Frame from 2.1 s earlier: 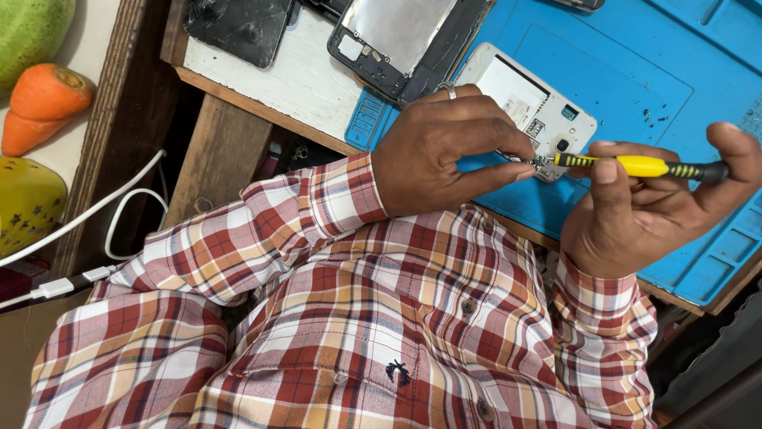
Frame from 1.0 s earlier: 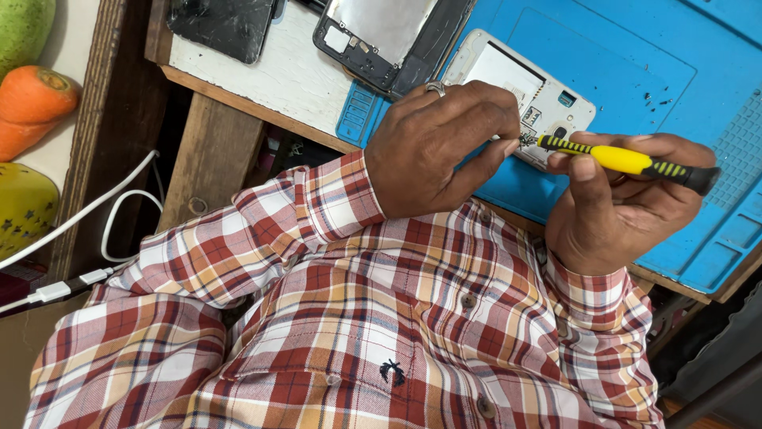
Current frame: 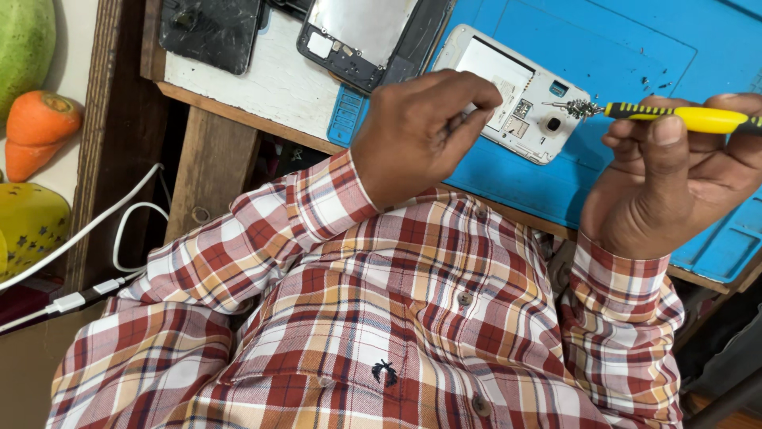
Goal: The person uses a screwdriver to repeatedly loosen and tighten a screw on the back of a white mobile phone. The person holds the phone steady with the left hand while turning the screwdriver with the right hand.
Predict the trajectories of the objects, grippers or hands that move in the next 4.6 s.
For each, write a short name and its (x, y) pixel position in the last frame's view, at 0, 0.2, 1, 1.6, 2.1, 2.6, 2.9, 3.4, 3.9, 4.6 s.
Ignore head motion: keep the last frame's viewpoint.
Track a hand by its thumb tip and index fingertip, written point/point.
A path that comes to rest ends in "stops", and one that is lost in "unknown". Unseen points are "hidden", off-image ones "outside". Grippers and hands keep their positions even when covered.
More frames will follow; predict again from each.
yellow and black screwdriver: (688, 118) (701, 117) (665, 148) (660, 164) (655, 170) (653, 169) (647, 168) (638, 151) (621, 146) (624, 137)
left hand: (490, 111)/(493, 103) (492, 120)/(496, 108) (495, 165)/(495, 148) (489, 139)/(496, 134) (493, 145)/(487, 136) (496, 144)/(488, 138) (490, 149)/(491, 146) (486, 140)/(491, 130) stops
right hand: (657, 126)/(703, 118) (662, 130)/(712, 120) (635, 152)/(730, 126) (627, 162)/(721, 162) (622, 165)/(717, 168) (612, 163)/(718, 158) (611, 167)/(757, 161) (608, 159)/(758, 151) (587, 155)/(725, 142) (599, 146)/(730, 130)

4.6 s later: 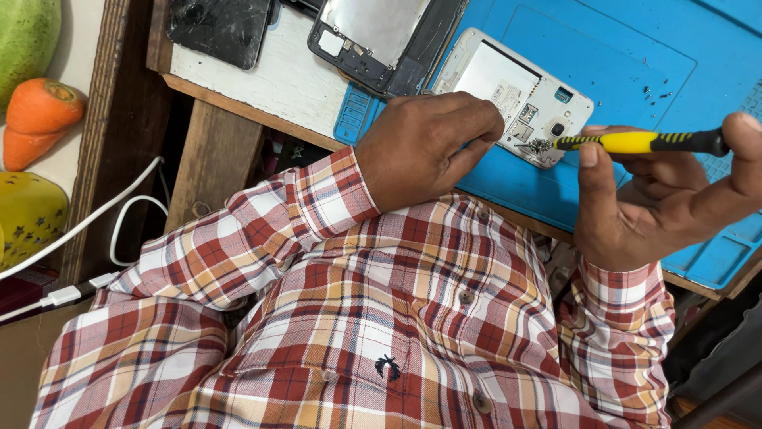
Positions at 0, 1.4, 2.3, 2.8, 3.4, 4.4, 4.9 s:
yellow and black screwdriver: (620, 142) (603, 146) (598, 140) (601, 142) (597, 141) (595, 142) (585, 145)
left hand: (491, 142)/(490, 132) (493, 145)/(493, 133) (493, 149)/(495, 134) (492, 147)/(492, 138) (494, 149)/(494, 136) (491, 150)/(491, 137) (503, 178)/(500, 161)
right hand: (596, 150)/(721, 139) (564, 160)/(698, 145) (555, 159)/(682, 135) (553, 157)/(684, 134) (555, 153)/(686, 130) (548, 150)/(680, 124) (543, 154)/(660, 128)

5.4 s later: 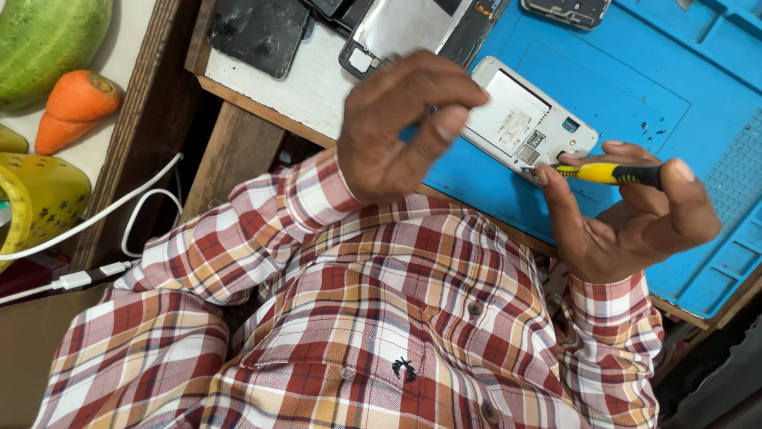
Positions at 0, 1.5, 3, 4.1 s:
yellow and black screwdriver: (594, 173) (654, 166) (624, 161) (615, 168)
left hand: (460, 120)/(476, 100) (516, 210)/(527, 172) (516, 197)/(526, 171) (515, 184)/(509, 172)
right hand: (552, 174)/(670, 162) (613, 177)/outside (578, 172)/(715, 144) (565, 182)/(703, 159)

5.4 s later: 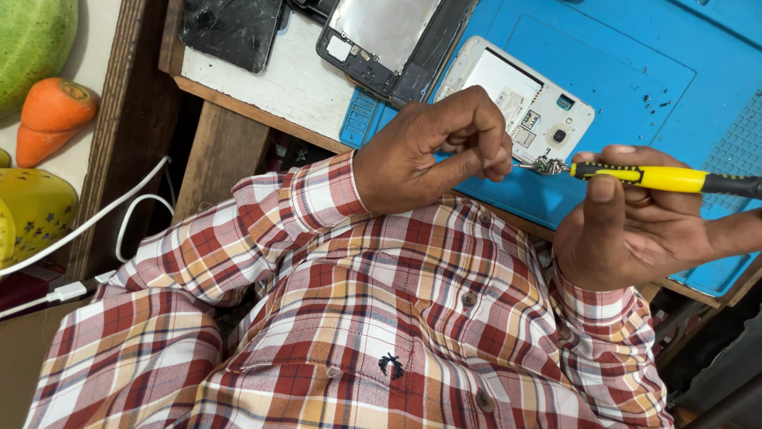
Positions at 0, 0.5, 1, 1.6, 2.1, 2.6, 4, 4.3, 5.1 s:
yellow and black screwdriver: (655, 176) (649, 174) (656, 172) (668, 184) (667, 184) (656, 186) (643, 175) (642, 175) (648, 167)
left hand: (491, 156)/(479, 157) (497, 161)/(478, 161) (497, 151)/(488, 150) (491, 163)/(501, 146) (493, 170)/(503, 149) stops
right hand: (608, 176)/outside (604, 177)/(748, 189) (609, 176)/(754, 192) (633, 184)/outside (623, 176)/outside (614, 179)/(757, 188) (588, 186)/(731, 184) (593, 183)/(729, 186) (581, 176)/(728, 175)

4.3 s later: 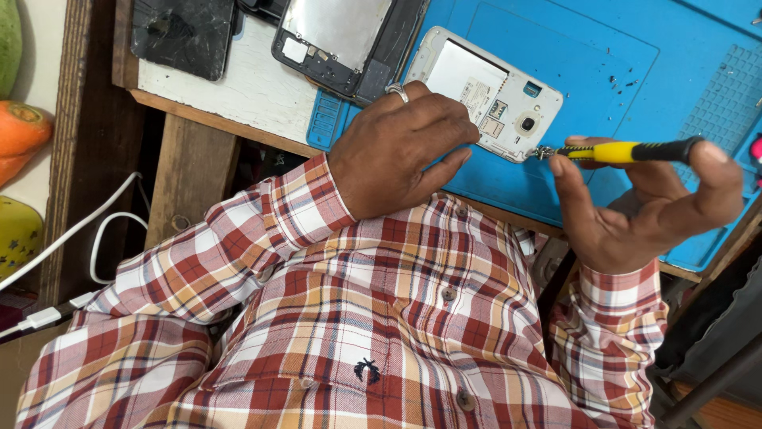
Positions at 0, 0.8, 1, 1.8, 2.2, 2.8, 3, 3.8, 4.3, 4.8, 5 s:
yellow and black screwdriver: (612, 153) (615, 144) (616, 147) (634, 140) (632, 141) (624, 158) (626, 150) (627, 148) (618, 159) (618, 157) (620, 152)
left hand: (467, 157)/(473, 136) (468, 157)/(475, 134) (469, 158)/(477, 135) (475, 155)/(483, 134) (476, 155)/(484, 132) (430, 97)/(458, 59) (442, 104)/(459, 62) (445, 116)/(465, 82) (450, 122)/(466, 90) stops
right hand: (568, 164)/(693, 157) (554, 158)/(689, 146) (567, 158)/(692, 146) (578, 150)/(730, 143) (583, 146)/(725, 141) (577, 150)/(721, 153) (577, 154)/(710, 150) (586, 152)/(712, 150) (579, 156)/(713, 153) (575, 158)/(700, 156) (580, 150)/(705, 152)

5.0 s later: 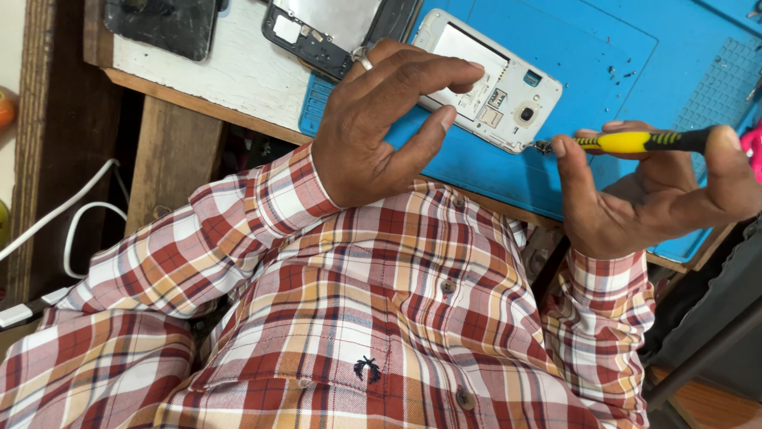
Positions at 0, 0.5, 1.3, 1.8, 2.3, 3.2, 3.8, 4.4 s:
yellow and black screwdriver: (618, 143) (614, 149) (618, 120) (606, 119) (609, 122) (571, 167) (645, 160) (639, 181)
left hand: (447, 107)/(464, 77) (448, 110)/(466, 77) (484, 191)/(484, 145) (480, 165)/(476, 148) (483, 165)/(475, 151) (483, 165)/(486, 144) (477, 134)/(474, 149) (465, 122)/(482, 95)
right hand: (576, 141)/(705, 143) (571, 142)/(699, 152) (592, 136)/(715, 106) (587, 130)/(706, 87) (586, 137)/(714, 95) (538, 162)/(657, 166) (620, 154)/outside (607, 179)/(760, 190)

